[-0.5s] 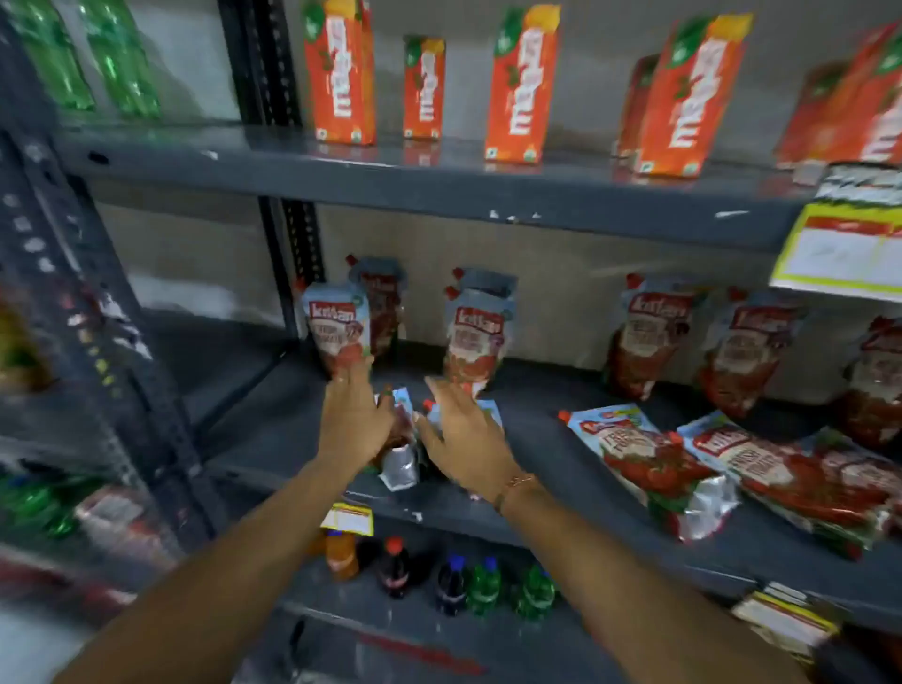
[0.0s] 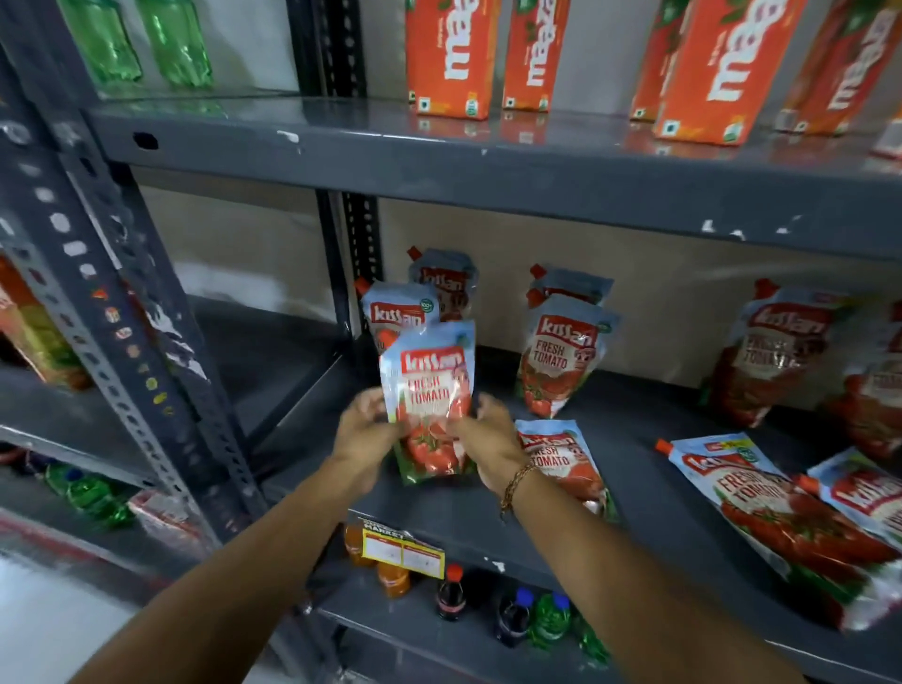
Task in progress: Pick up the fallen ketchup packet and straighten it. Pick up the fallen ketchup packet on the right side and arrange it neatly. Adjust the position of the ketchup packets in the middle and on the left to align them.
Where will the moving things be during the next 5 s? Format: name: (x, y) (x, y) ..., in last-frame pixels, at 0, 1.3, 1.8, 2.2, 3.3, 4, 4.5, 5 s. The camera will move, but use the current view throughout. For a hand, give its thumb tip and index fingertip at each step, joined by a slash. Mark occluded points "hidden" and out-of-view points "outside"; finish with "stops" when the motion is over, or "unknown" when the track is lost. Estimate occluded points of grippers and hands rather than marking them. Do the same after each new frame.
small Kissan ketchup pouch: (430, 402) (402, 397) stops
small Kissan ketchup pouch: (567, 465) (537, 410) stops
large Kissan ketchup pouch: (782, 522) (782, 522) (769, 517) (771, 458) (772, 447) stops
large Kissan ketchup pouch: (867, 496) (867, 496) (867, 496) (867, 496) outside outside stops
left hand: (416, 427)/(405, 400) (522, 446)/(500, 442) (742, 500)/(756, 513) (740, 457)/(721, 438) outside outside outside outside
right hand: (440, 422)/(447, 410) (581, 451)/(570, 424) (795, 492)/(804, 488) (851, 459)/(839, 465) outside outside outside outside

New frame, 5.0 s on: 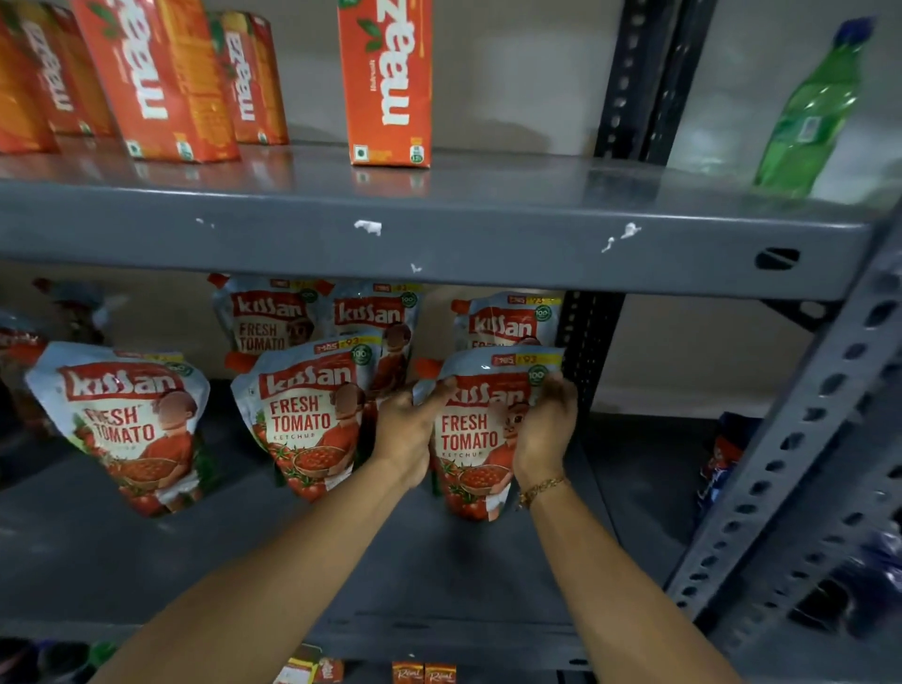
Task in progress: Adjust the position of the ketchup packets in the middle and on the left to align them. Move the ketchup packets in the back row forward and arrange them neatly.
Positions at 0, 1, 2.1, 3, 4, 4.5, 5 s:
large Kissan ketchup pouch: (130, 427) (130, 427) (135, 414) (182, 424) (213, 430) stops
large Kissan ketchup pouch: (306, 416) (312, 416) (370, 442) stops
large Kissan ketchup pouch: (482, 432) (519, 442) (519, 442) (519, 442) hidden hidden hidden
left hand: (457, 384)/(459, 385) (251, 372)/(261, 389) (133, 456)/(130, 481) (132, 360)/(142, 392) outside outside outside
right hand: (543, 379)/(526, 366) (358, 363)/(354, 356) (263, 469)/(259, 460) (269, 380)/(241, 376) outside outside outside

